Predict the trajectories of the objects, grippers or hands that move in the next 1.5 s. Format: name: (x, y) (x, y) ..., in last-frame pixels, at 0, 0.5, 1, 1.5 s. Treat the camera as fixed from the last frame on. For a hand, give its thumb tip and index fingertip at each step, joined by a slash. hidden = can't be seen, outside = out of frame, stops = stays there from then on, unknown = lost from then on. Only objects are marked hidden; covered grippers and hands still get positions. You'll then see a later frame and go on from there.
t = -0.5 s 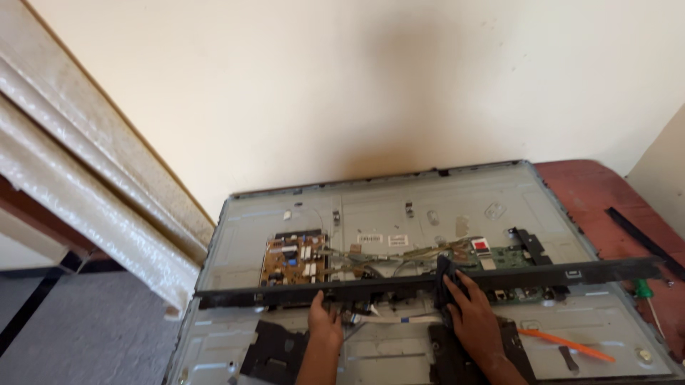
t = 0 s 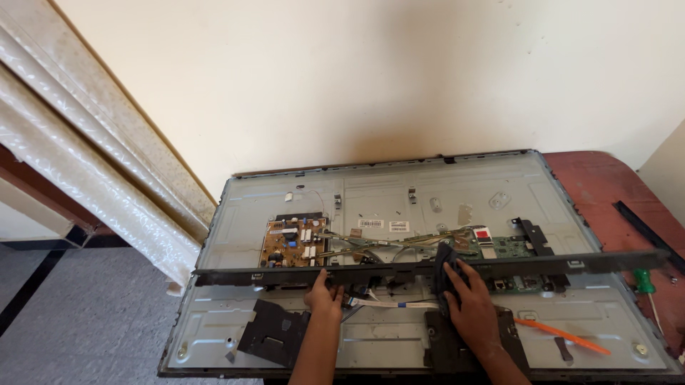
long black plastic trim strip: (415, 273) (390, 270) (393, 270) (406, 279)
dark cleaning cloth: (445, 267) (434, 260) (488, 256) (438, 273)
left hand: (323, 270)/(319, 275) (304, 266)/(322, 254) (281, 280)/(303, 264) (287, 287)/(311, 272)
right hand: (446, 294)/(447, 264) (447, 294)/(438, 258) (511, 276)/(488, 244) (472, 298)/(444, 266)

